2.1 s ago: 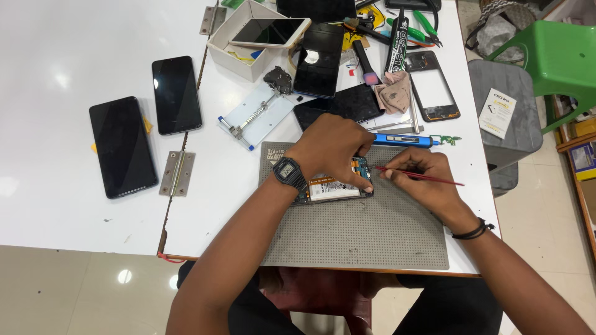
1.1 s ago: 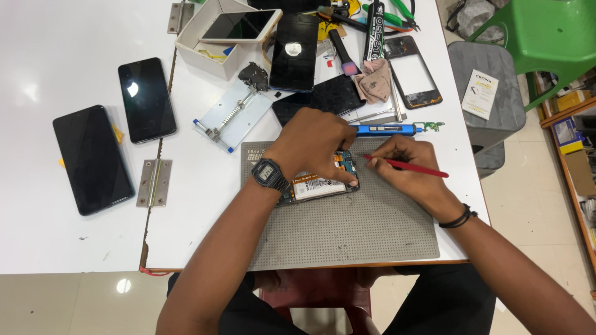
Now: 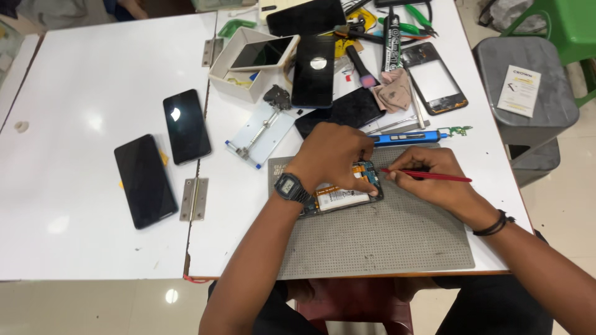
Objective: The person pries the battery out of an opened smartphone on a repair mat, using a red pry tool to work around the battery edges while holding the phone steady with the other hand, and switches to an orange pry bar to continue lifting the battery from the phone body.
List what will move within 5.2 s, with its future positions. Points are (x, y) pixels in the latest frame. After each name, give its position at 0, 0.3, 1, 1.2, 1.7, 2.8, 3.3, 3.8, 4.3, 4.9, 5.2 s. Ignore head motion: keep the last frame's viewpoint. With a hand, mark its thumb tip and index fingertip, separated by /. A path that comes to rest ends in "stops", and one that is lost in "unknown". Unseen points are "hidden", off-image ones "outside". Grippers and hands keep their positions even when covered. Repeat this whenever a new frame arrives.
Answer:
red tweezers: (424, 175) (423, 178) (423, 178) (421, 181) (423, 179) (426, 179) (432, 175) (437, 172) (431, 173) stops
left hand: (384, 199)/(364, 158) (378, 202)/(359, 160) (377, 203)/(360, 160) (378, 203)/(359, 160) (376, 203)/(358, 161) (368, 216)/(348, 162) (370, 213)/(355, 158) (371, 198)/(352, 146) (373, 202)/(350, 145) (372, 168)/(349, 151) (372, 168)/(350, 152)
right hand: (380, 172)/(381, 167) (379, 174)/(379, 169) (377, 171)/(375, 166) (375, 175)/(373, 167) (370, 168)/(368, 162) (361, 174)/(360, 165) (362, 170)/(359, 167) (370, 155)/(362, 154) (358, 156)/(356, 151) (357, 157)/(356, 153) (359, 153)/(359, 154)

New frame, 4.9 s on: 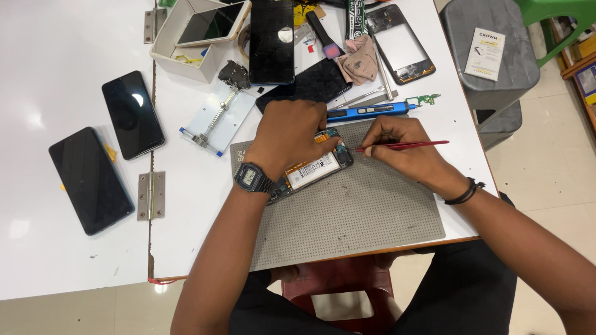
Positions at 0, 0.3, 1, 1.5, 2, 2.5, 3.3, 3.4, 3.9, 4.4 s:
red tweezers: (399, 146) (401, 145) (397, 155) (398, 157) (397, 160) (390, 176) (386, 180) stops
left hand: (344, 144)/(319, 128) (343, 144)/(320, 129) (345, 145)/(320, 127) (345, 146)/(321, 127) (344, 145)/(320, 128) (345, 145)/(321, 127) (345, 144)/(321, 127) (344, 145)/(321, 127) (340, 151)/(316, 131) (341, 182)/(314, 132)
right hand: (325, 135)/(323, 131) (327, 130)/(326, 132) (331, 144)/(334, 138) (331, 144)/(335, 141) (334, 144)/(339, 139) (340, 155)/(352, 149) (349, 160)/(359, 158) (349, 161)/(359, 159) (353, 164)/(361, 162) (355, 165)/(365, 162)

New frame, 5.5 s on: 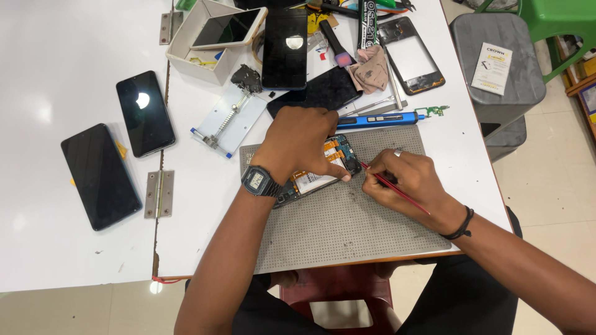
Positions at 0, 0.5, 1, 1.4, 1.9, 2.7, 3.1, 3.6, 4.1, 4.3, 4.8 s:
left hand: (347, 186)/(324, 136) (348, 187)/(324, 137) (347, 186)/(324, 137) (346, 187)/(322, 137) (348, 148)/(327, 135) (351, 147)/(329, 134) (344, 128)/(328, 128) (339, 126)/(327, 127) (343, 140)/(325, 132) (345, 132)/(327, 130) (347, 148)/(327, 135)
right hand: (361, 170)/(372, 167) (357, 168)/(368, 165) (356, 168)/(368, 165) (355, 169)/(365, 165) (350, 163)/(360, 158) (347, 163)/(354, 157) (346, 161)/(353, 155) (348, 162)/(355, 156) (356, 167)/(364, 160) (358, 167)/(365, 161) (366, 161)/(373, 156)

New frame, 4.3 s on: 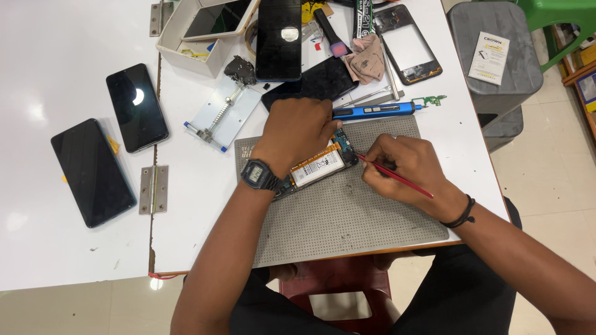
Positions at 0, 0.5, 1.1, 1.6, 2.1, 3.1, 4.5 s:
red tweezers: (393, 175) (401, 173) (394, 168) (392, 169) (390, 176) (415, 195) (422, 206)
opened smartphone with exposed battery: (314, 163) (316, 163) (315, 162) (314, 163) (314, 164) (309, 174) (316, 176)
left hand: (343, 124)/(324, 123) (344, 140)/(324, 128) (345, 132)/(326, 130) (339, 129)/(325, 129) (340, 130)/(323, 131) (337, 130)/(328, 128) (350, 134)/(334, 135)
right hand: (356, 159)/(363, 153) (364, 153)/(371, 148) (350, 151)/(358, 142) (351, 152)/(361, 143) (358, 161)/(366, 155) (378, 176)/(390, 171) (389, 183)/(407, 185)

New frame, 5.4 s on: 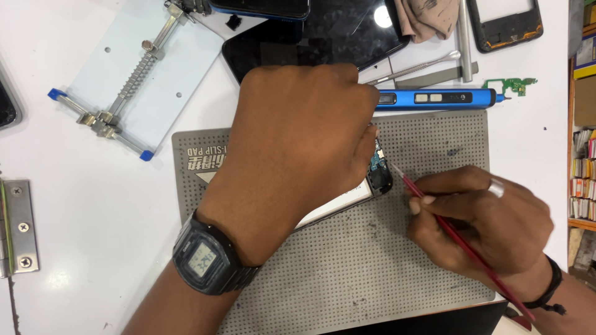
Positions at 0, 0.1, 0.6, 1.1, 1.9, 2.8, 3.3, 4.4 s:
red tweezers: (461, 241) (468, 244) (457, 242) (459, 234) (456, 233) (456, 230) (455, 222) (454, 219)
left hand: (365, 126)/(347, 123) (369, 127)/(351, 119) (372, 135)/(358, 122) (354, 104)/(335, 100) (360, 120)/(339, 120) (377, 143)/(345, 127) (376, 140)/(347, 127) (380, 142)/(351, 126)
right hand: (411, 196)/(441, 204) (415, 197)/(451, 204) (404, 197)/(436, 206) (407, 196)/(433, 196) (407, 196)/(429, 195) (402, 197)/(427, 192) (406, 187)/(429, 181) (405, 186)/(428, 180)

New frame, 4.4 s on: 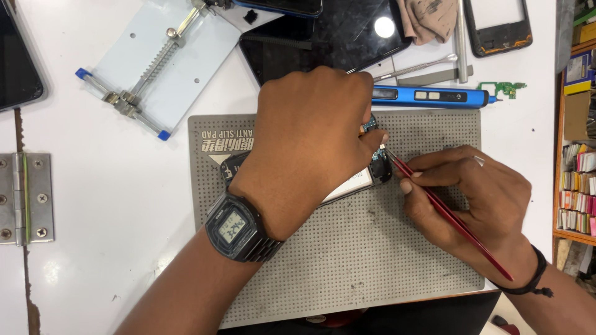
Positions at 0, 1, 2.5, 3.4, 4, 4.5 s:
red tweezers: (447, 214) (448, 213) (409, 148) (446, 137) (439, 90) (438, 104)
opened smartphone with exposed battery: (307, 168) (313, 166) (311, 130) (307, 134) stops
left hand: (379, 140)/(352, 123) (383, 135)/(359, 108) (357, 95)/(337, 88) (360, 93)/(341, 90) (359, 96)/(339, 94) (360, 97)/(344, 92)
right hand: (401, 182)/(424, 177) (403, 178)/(426, 177) (382, 133)/(392, 123) (405, 127)/(410, 119) (397, 106)/(395, 107) (401, 105)/(395, 97)

